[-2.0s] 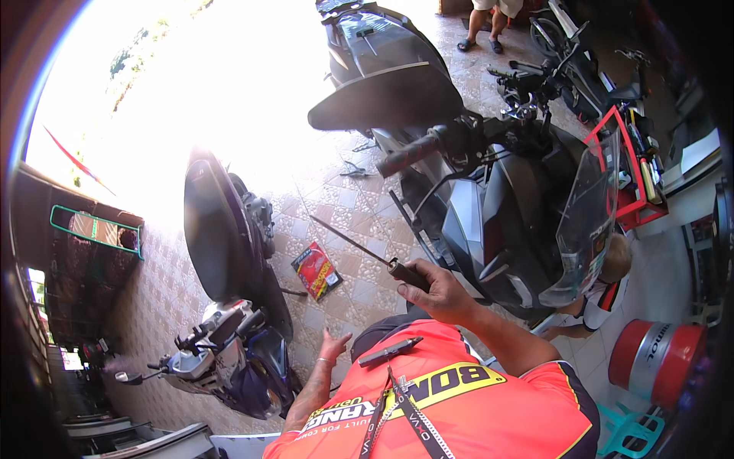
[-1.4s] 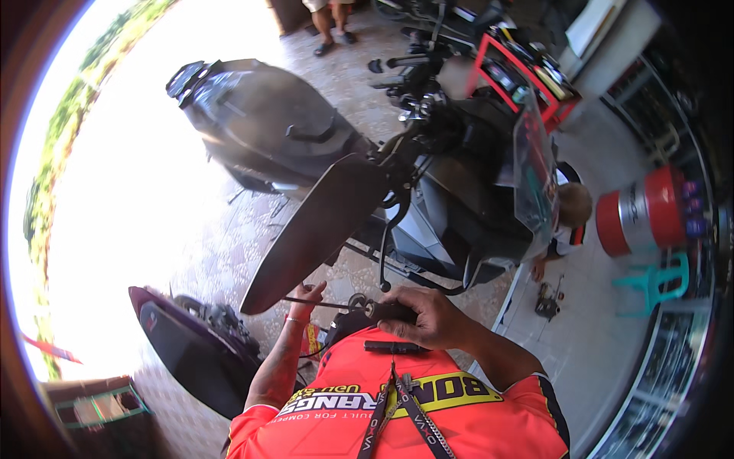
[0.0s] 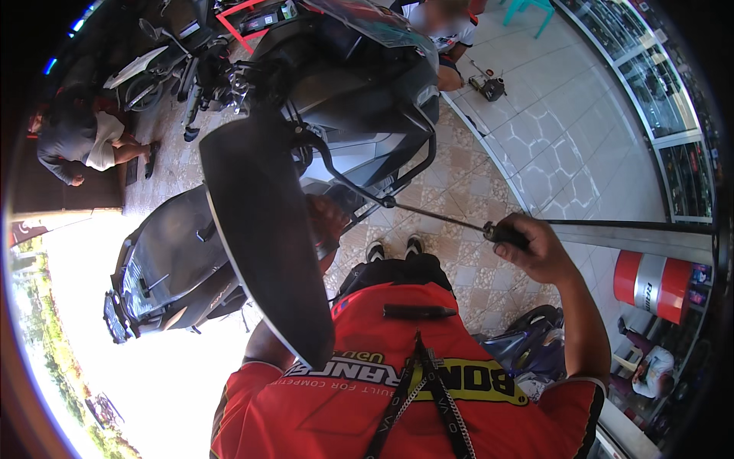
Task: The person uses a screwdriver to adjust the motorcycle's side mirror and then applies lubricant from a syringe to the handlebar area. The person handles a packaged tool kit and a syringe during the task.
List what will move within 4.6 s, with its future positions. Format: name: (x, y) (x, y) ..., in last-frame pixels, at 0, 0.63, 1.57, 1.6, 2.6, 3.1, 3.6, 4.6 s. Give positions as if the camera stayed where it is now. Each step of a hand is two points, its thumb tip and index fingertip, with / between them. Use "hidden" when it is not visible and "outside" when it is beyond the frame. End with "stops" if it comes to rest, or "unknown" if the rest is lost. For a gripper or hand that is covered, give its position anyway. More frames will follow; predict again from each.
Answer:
long screwdriver with black handle: (489, 231) (428, 281) hidden hidden (391, 303) (368, 296) (392, 309) (404, 309)
black handlebar grip with red lines: (308, 220) (321, 228) (302, 219) stops
left hand: (284, 220)/(319, 207) (289, 214)/(317, 203) (313, 224)/(327, 213) (315, 224)/(328, 214) (305, 214)/(328, 204) (307, 207)/(331, 202) stops
right hand: (496, 250)/(498, 238) (433, 299)/(441, 289) (397, 317)/(409, 308) (395, 317)/(407, 308) (386, 314)/(399, 310) (358, 304)/(371, 301) (392, 322)/(400, 304) (404, 326)/(412, 299)

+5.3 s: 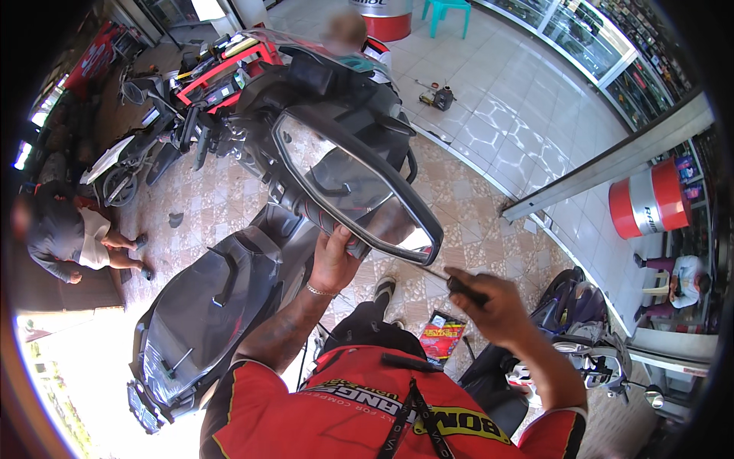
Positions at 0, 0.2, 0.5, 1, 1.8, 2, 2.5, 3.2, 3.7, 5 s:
long screwdriver with black handle: (451, 282) (440, 291) (423, 301) (464, 273) (424, 283) (421, 276) (409, 265) (404, 257) (398, 261) (372, 285)
left hand: (342, 227)/(355, 216) (343, 231)/(351, 221) (343, 238)/(355, 220) (350, 229)/(352, 217) (347, 233)/(357, 224) (346, 226)/(356, 220) (349, 219)/(357, 217) (350, 223)/(359, 218) (355, 225)/(362, 222) (345, 232)/(353, 238)
right hand: (450, 298)/(446, 268) (440, 308)/(443, 277) (420, 317)/(424, 289) (472, 292)/(461, 257) (429, 300)/(426, 267) (423, 294)/(423, 261) (415, 289)/(415, 253) (404, 271)/(397, 272) (401, 272)/(400, 241) (374, 295)/(370, 274)

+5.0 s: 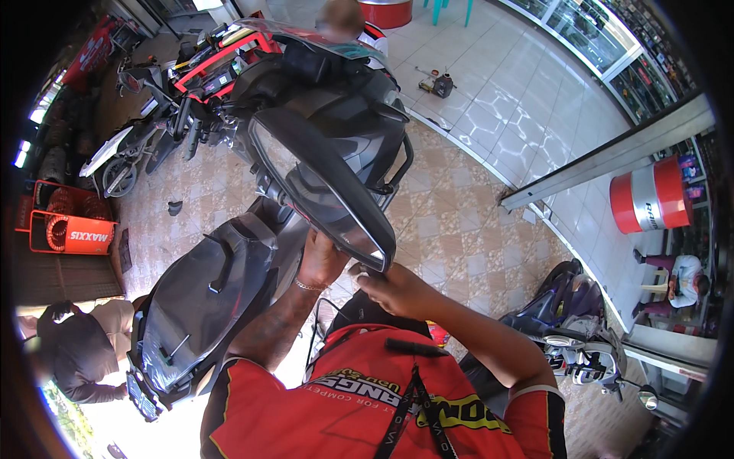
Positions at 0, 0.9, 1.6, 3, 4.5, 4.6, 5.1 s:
long screwdriver with black handle: (360, 271) (361, 274) (364, 276) (392, 248) (361, 282) (365, 275) (365, 256)
left hand: (333, 218)/(342, 224) (329, 212)/(343, 224) (333, 212)/(347, 225) (341, 219)/(351, 205) (332, 248)/(363, 226) (339, 250)/(366, 229) (350, 228)/(357, 221)
right hand: (362, 281)/(359, 260) (356, 293)/(362, 256) (358, 287)/(354, 260) (393, 266)/(383, 232) (353, 312)/(350, 275) (364, 297)/(364, 268) (382, 276)/(368, 242)

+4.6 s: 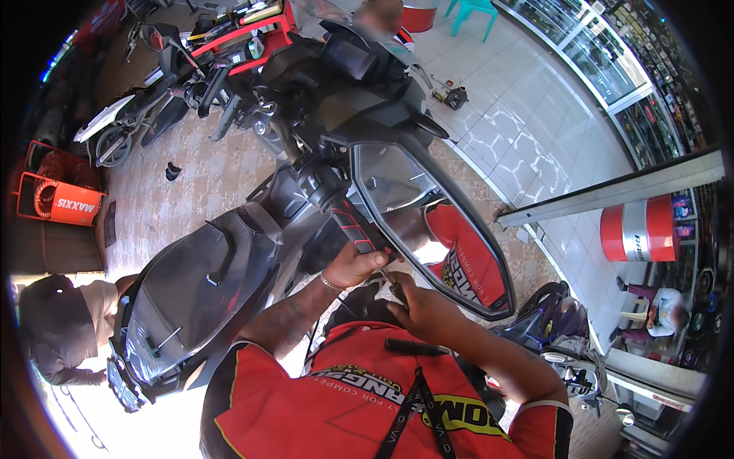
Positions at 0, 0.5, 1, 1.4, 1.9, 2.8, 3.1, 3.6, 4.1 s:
long screwdriver with black handle: (395, 287) (399, 269) (400, 279) (398, 266) (404, 258) (431, 243) (436, 233) (436, 239) (443, 225)
black handlebar grip with red lines: (357, 227) (363, 224) (359, 224) (358, 226) (363, 219) (376, 206) (374, 202) (379, 201) (386, 192)
left hand: (377, 261)/(400, 241) (395, 241)/(396, 233) (393, 243)/(393, 237) (389, 239)/(391, 234) (394, 234)/(394, 229) (400, 225)/(404, 213) (404, 225)/(407, 207) (409, 227)/(413, 211) (410, 218)/(417, 202)
right hand: (392, 308)/(394, 280) (412, 289)/(405, 255) (398, 294)/(407, 285) (407, 287)/(405, 261) (418, 272)/(416, 247) (429, 260)/(437, 236) (428, 245)/(442, 218) (443, 226)/(427, 250) (441, 232)/(449, 206)

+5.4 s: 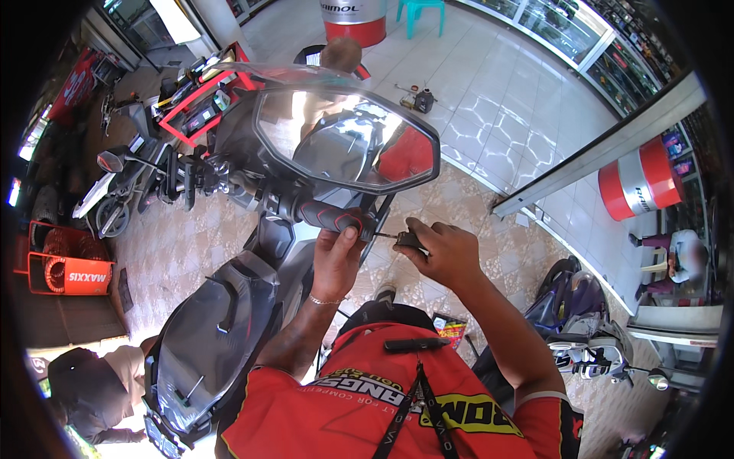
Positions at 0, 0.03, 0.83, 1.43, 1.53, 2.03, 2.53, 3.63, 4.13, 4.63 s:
long screwdriver with black handle: (403, 239) (403, 239) (375, 242) (374, 239) (375, 234) (383, 213) (415, 229) hidden (385, 231) (386, 247)
left hand: (348, 227)/(351, 209) (348, 229)/(352, 211) (345, 226)/(352, 208) (346, 224)/(350, 205) (346, 224)/(350, 205) (350, 218)/(353, 196) (353, 221)/(358, 206) (361, 223)/(365, 203) (361, 230)/(363, 209) (363, 236)/(362, 210)
right hand: (399, 245)/(412, 225) (400, 248)/(414, 225) (379, 250)/(392, 249) (380, 240)/(401, 243) (381, 236)/(404, 237) (388, 221)/(413, 216) (347, 204)/(385, 233) (357, 205)/(394, 219) (362, 209)/(378, 208) (376, 226)/(382, 241)

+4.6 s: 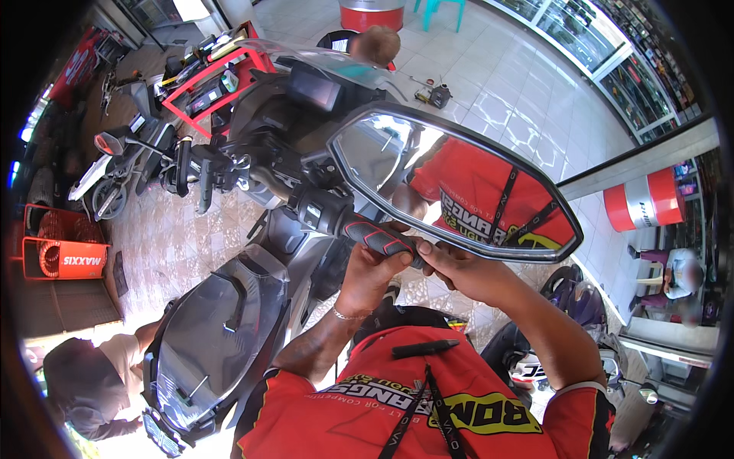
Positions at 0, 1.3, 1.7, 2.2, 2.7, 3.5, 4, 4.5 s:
long screwdriver with black handle: (429, 269) (451, 260) (438, 237) (460, 282) (553, 271) (349, 301) (339, 282) (331, 269)
black handlebar grip with red lines: (380, 239) (383, 233) (384, 230) (382, 236) (382, 234) (372, 233) (364, 221) (380, 240)
left hand: (408, 257)/(404, 227) (405, 248)/(402, 225) (406, 244)/(405, 226) (401, 246)/(400, 235) (399, 245)/(396, 229) (320, 283)/(349, 277) (312, 266)/(336, 250) (305, 248)/(324, 236)
right hand: (422, 248)/(423, 261) (431, 275)/(441, 263) (453, 250)/(447, 239) (441, 274)/(429, 279) (546, 282)/(531, 277) (346, 249)/(357, 228) (349, 235)/(357, 220) (353, 248)/(359, 248)

